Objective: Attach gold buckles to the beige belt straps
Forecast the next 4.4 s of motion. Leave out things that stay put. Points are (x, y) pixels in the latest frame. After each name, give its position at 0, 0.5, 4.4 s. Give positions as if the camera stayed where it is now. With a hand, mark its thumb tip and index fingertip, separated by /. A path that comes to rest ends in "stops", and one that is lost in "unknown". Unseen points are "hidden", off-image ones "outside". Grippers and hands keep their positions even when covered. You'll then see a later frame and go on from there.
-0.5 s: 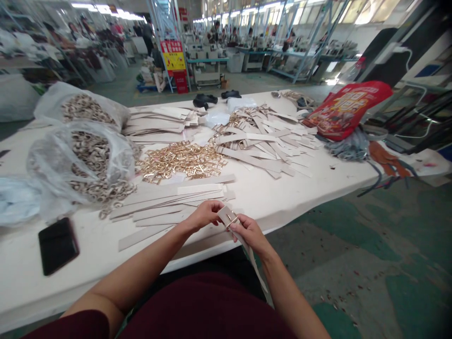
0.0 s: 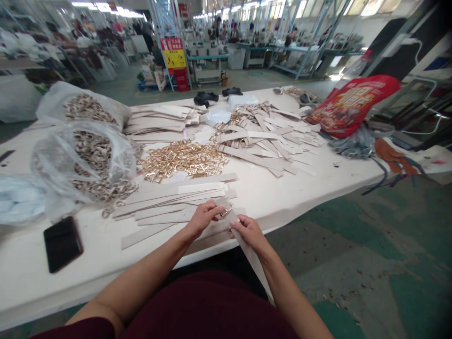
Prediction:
left hand: (224, 208)/(225, 214) (219, 211)/(218, 219) (146, 221)/(155, 220)

